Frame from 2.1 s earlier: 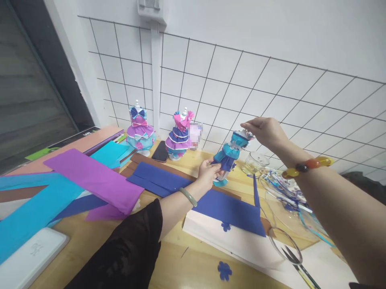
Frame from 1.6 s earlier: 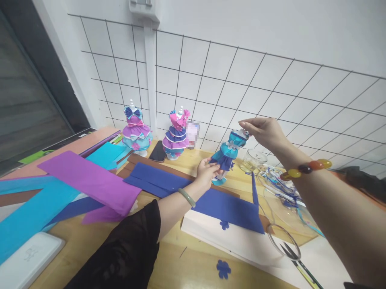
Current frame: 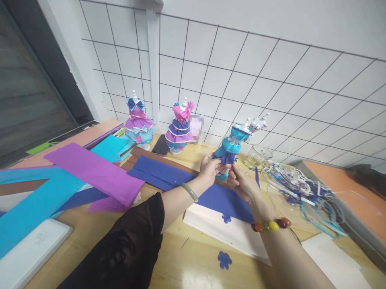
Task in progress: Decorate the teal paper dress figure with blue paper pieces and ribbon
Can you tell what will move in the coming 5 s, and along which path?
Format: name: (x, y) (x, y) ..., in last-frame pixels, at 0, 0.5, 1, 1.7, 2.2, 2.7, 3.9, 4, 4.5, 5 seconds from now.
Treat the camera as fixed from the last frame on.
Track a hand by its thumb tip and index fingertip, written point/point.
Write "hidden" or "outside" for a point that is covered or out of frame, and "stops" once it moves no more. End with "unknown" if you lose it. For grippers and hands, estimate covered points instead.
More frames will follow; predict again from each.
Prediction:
small blue paper flower: (226, 218) (226, 218) (226, 218) (226, 218) (226, 218) (226, 218) (226, 218) (226, 218) (227, 217) (262, 215)
left hand: (222, 160)/(217, 154) (217, 159)/(214, 154) (221, 160)/(214, 153) (225, 160)/(216, 151) (224, 160)/(215, 151) (224, 160)/(215, 151) (222, 160)/(214, 151) (222, 159)/(214, 151) (220, 158)/(213, 150) (232, 162)/(229, 162)
right hand: (234, 163)/(226, 167) (226, 176)/(224, 163) (228, 175)/(224, 162) (228, 174)/(226, 162) (228, 171)/(225, 161) (227, 171)/(223, 162) (237, 171)/(232, 166) (239, 180)/(234, 177) (234, 223)/(223, 210) (269, 212)/(265, 199)

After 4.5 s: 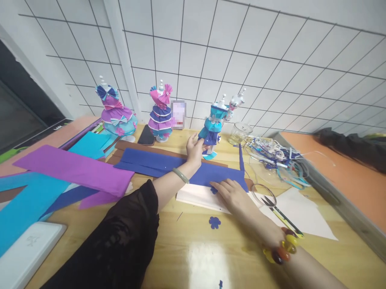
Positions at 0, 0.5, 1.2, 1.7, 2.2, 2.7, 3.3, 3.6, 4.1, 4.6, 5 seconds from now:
small blue paper flower: (214, 189) (242, 181) (242, 169) (242, 172) (240, 173) (237, 168) (215, 147) (210, 143) (212, 141) (208, 142) (207, 143)
left hand: (204, 139)/(197, 133) (214, 140)/(211, 140) (243, 173)/(241, 159) (241, 174)/(242, 160) (240, 172)/(240, 158) (234, 162)/(232, 155) (207, 143)/(200, 141) (207, 143)/(200, 139) stops
right hand: (220, 193)/(210, 184) (247, 177)/(244, 168) (251, 173)/(249, 165) (247, 173)/(248, 164) (250, 172)/(248, 165) (241, 168)/(242, 161) (218, 148)/(218, 147) (212, 144)/(213, 142) (217, 143)/(219, 141) (210, 142)/(213, 141) (208, 142)/(211, 141)

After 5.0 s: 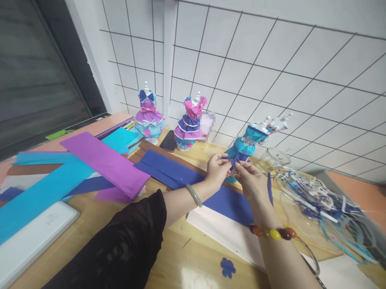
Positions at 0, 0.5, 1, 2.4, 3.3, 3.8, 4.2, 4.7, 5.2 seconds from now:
right hand: (236, 164)/(239, 163) (236, 163)/(239, 163) (237, 164)/(238, 163) (320, 240)/(305, 234) (369, 260)/(364, 250) (344, 246)/(336, 226) (356, 247)/(350, 227) (332, 225)/(324, 206) (328, 224)/(324, 209)

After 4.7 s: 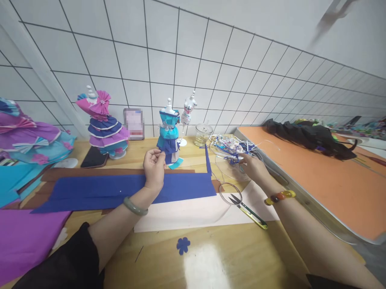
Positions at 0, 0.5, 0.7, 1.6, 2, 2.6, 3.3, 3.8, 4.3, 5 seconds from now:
thin pale ribbon loop: (230, 193) (230, 193) (230, 193) (230, 193) (230, 193) (230, 193) (236, 183) (211, 181) (205, 179) (200, 185)
left hand: (165, 154)/(160, 153) (165, 154)/(159, 153) (165, 154)/(159, 153) (160, 153)/(156, 153) (161, 152)/(157, 152) (162, 151)/(161, 156) (180, 160)/(180, 165) (198, 182)/(201, 185) (192, 192)/(195, 192) (199, 199)/(201, 198)
right hand: (244, 165)/(238, 155) (243, 165)/(239, 156) (250, 163)/(250, 153) (236, 170)/(235, 162) (244, 171)/(243, 164) (250, 197)/(247, 188) (235, 194)/(234, 197) (218, 195)/(214, 193) (216, 187)/(210, 185) (204, 199)/(201, 194)

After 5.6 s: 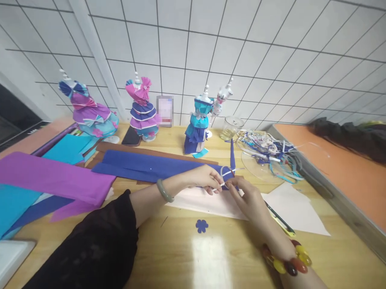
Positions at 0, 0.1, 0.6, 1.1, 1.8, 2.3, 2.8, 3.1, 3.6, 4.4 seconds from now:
yellow and black thread snips: (277, 218) (277, 218) (277, 218) (277, 218) (273, 213) (260, 199) (238, 188) stops
left hand: (222, 190)/(224, 186) (224, 190)/(225, 184) (225, 184)/(226, 185) (226, 186)/(224, 187) (226, 180)/(225, 176) (220, 181)/(223, 176) (222, 181)/(225, 176) (222, 182)/(226, 178) (223, 185)/(225, 179) (226, 187)/(226, 182)
right hand: (229, 185)/(226, 186) (231, 185)/(226, 186) (230, 185)/(226, 187) (230, 186)/(223, 188) (270, 208)/(268, 208) (255, 191)/(250, 195) (231, 188)/(223, 185) (230, 188)/(222, 185) (230, 189)/(220, 185) (230, 187)/(224, 193)

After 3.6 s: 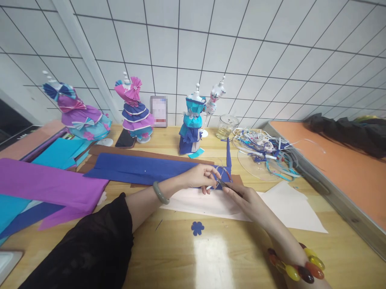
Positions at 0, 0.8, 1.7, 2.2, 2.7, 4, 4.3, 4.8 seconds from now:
thin pale ribbon loop: (222, 176) (222, 177) (222, 178) (224, 177) (248, 178) stops
yellow and black thread snips: (232, 188) (231, 189) (230, 189) (232, 190) (244, 186) (244, 193) stops
left hand: (218, 186)/(221, 180) (221, 188)/(221, 182) (219, 189)/(223, 180) (221, 185)/(221, 170) (218, 176)/(218, 163) (220, 189)/(228, 187) (222, 185)/(227, 182) (228, 185)/(226, 186)
right hand: (225, 189)/(216, 186) (225, 187)/(220, 194) (225, 189)/(221, 196) (224, 192)/(224, 194) (237, 185)/(242, 193) (232, 187)/(230, 188) stops

